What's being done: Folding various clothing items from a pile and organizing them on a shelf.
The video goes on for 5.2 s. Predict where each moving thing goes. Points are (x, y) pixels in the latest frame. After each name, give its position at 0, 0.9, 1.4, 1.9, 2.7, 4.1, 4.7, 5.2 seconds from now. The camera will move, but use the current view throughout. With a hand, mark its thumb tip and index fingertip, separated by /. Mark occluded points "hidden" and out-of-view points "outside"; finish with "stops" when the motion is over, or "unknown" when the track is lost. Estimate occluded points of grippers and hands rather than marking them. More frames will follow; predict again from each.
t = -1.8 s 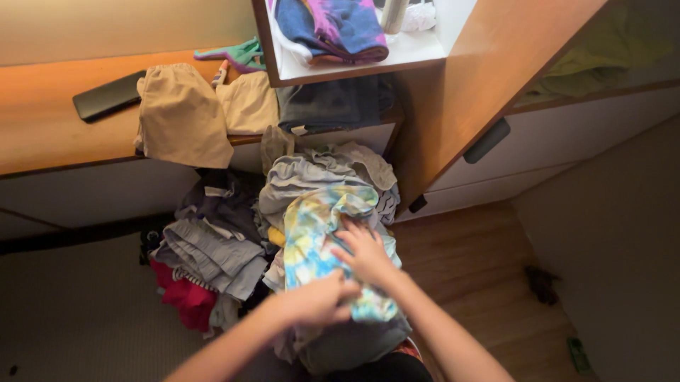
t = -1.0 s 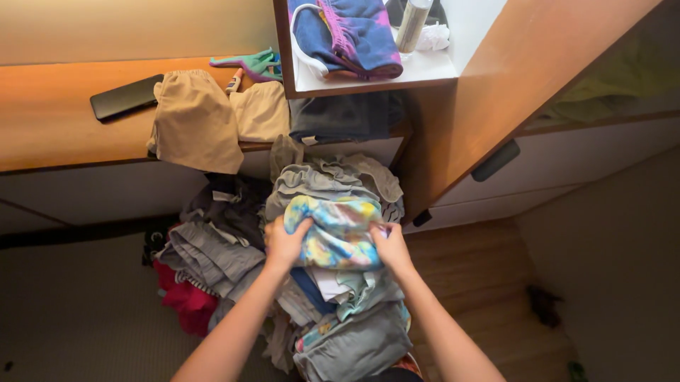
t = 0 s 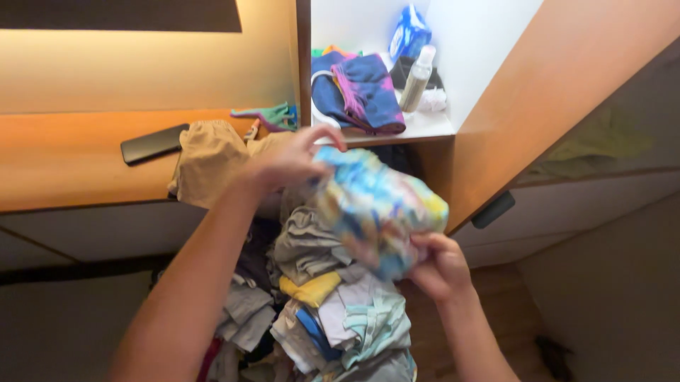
tie-dye garment: (377, 210) (353, 75) (348, 85) stops
cream shorts: (372, 220) (372, 220) (366, 212) (355, 214) (338, 176) (334, 205) (324, 221) (329, 269)
crumpled gray garment: (308, 242) (308, 242) (321, 231) (249, 254) (230, 251) stops
left hand: (332, 172)/(341, 152) (356, 123)/(350, 94) (318, 260)/(325, 232) (257, 299)/(260, 261) (239, 117)/(243, 104) (338, 147)/(321, 136) (291, 140)/(313, 80) (279, 347)/(296, 332)
right hand: (416, 235)/(399, 205) (386, 183)/(384, 181) (382, 229)/(379, 218) (377, 219)/(369, 214) (473, 146)/(465, 152) (418, 117)/(413, 127) (394, 169)/(400, 149) (372, 334)/(369, 323)

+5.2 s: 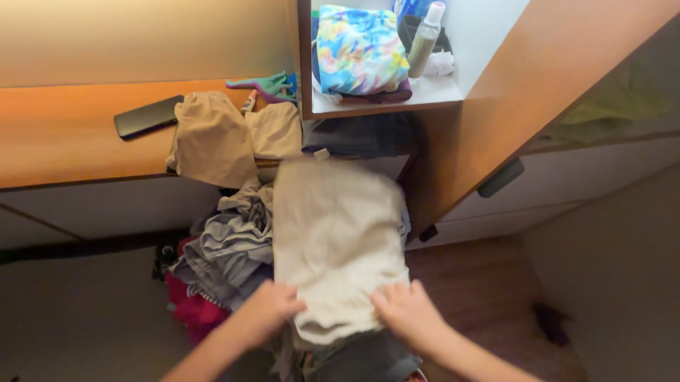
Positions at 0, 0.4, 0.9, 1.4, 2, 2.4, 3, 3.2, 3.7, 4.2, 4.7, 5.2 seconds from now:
cream shorts: (340, 246) (347, 249) (344, 266) (350, 267) (331, 265) (337, 239) (332, 238) (329, 238) (350, 208) (356, 94) outside outside
left hand: (291, 320)/(308, 306) (355, 329)/(361, 300) (336, 347)/(345, 331) (346, 355)/(356, 339) (354, 334)/(368, 318) (292, 181)/(309, 190) (280, 222)/(275, 225) (269, 231)/(255, 240) (268, 198)/(287, 179) (288, 69)/(328, 68) (358, 46)/outside (342, 76)/(348, 31)
right hand: (383, 310)/(380, 300) (392, 312)/(387, 294) (402, 198)/(398, 199) (401, 228)/(398, 221) (350, 259)/(351, 234) (397, 237)/(362, 238) (377, 236)/(369, 235) (367, 230)/(362, 232) (405, 245)/(377, 217) (407, 180)/(394, 153) (382, 33)/(371, 13) (382, 47)/(382, 43)

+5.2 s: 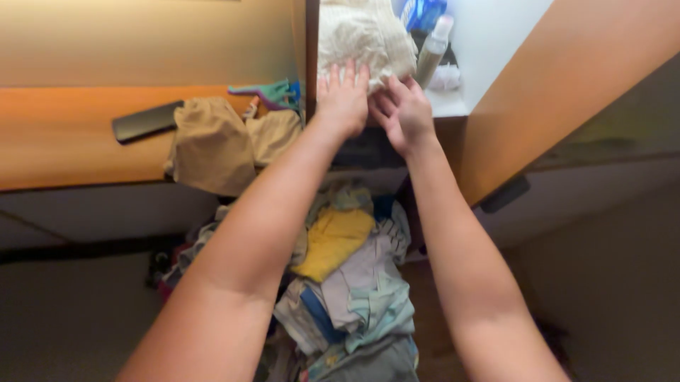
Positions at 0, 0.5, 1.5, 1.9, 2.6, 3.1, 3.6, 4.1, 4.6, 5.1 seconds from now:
cream shorts: (363, 45) (370, 103) stops
yellow t-shirt: (334, 241) (334, 241) (403, 298) (358, 298) (377, 261) (389, 348) (349, 173) (320, 198) (346, 304) (335, 258)
left hand: (357, 109)/(363, 64) (368, 184)/(378, 153) (370, 284)/(371, 282) (300, 332)/(304, 325) (247, 243)/(237, 245) (350, 249)/(344, 245) (237, 42)/(224, 56) (172, 74)/(174, 81) (214, 352)/(223, 345) (239, 239)/(249, 240)
right hand: (398, 81)/(398, 76) (397, 258)/(393, 252) (432, 271)/(419, 260) (409, 318)/(419, 306) (473, 257)/(475, 265) (374, 313)/(361, 257) (481, 195)/(466, 190) (476, 213)/(473, 214) (490, 379)/(472, 363) (449, 276)/(440, 269)

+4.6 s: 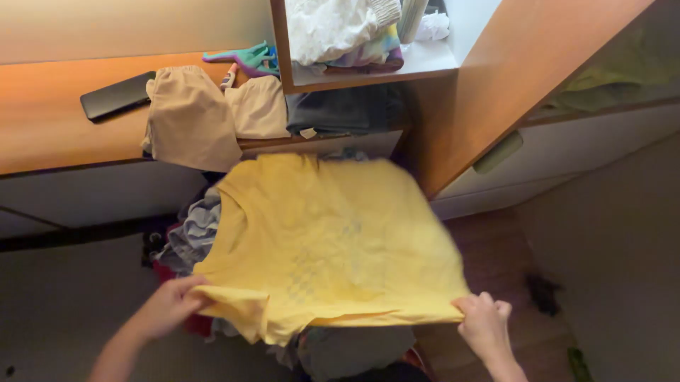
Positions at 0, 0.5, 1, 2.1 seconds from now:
yellow t-shirt: (329, 249) (318, 208) (318, 228) (314, 233)
left hand: (205, 301)/(214, 295) (223, 194)/(234, 196) (224, 220)/(227, 218) (262, 176)/(255, 167)
right hand: (470, 317)/(454, 304) (434, 227)/(425, 221) (459, 263)/(451, 262) (367, 200)/(367, 191)

